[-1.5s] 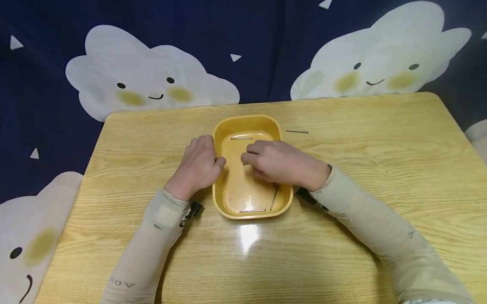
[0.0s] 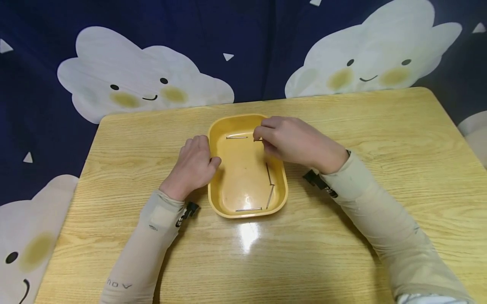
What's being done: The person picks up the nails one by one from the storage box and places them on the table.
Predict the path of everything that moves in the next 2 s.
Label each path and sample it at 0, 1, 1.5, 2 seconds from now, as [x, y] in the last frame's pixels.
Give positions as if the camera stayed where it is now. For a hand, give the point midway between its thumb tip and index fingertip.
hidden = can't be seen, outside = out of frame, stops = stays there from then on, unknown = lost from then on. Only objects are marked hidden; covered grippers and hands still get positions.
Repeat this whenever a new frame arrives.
thin metal nail: [260, 140] [272, 129] [279, 124] [283, 123]
right hand: [265, 142] [275, 131] [282, 125] [286, 124]

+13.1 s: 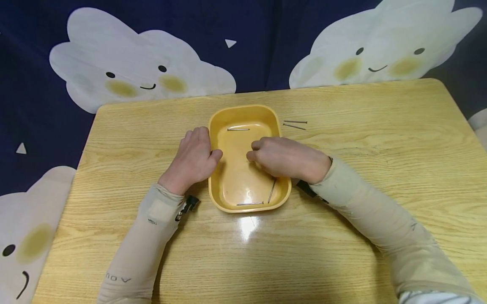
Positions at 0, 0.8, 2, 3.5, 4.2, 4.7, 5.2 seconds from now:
right hand: [257, 162] [255, 162] [260, 161] [266, 172] [261, 174] stops

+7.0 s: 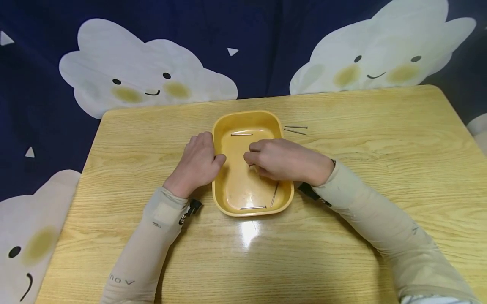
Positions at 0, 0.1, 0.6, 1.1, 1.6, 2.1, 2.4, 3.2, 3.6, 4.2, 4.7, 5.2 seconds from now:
thin metal nail: [253, 165] [253, 165] [258, 160] [261, 155] [263, 151] [268, 144] [271, 142] [277, 134] [282, 131] [287, 126] [290, 123] [293, 121]
right hand: [256, 166] [257, 166] [262, 160] [267, 155] [270, 153] [276, 145] [278, 141] [285, 134] [285, 133] [293, 127] [296, 124] [297, 122]

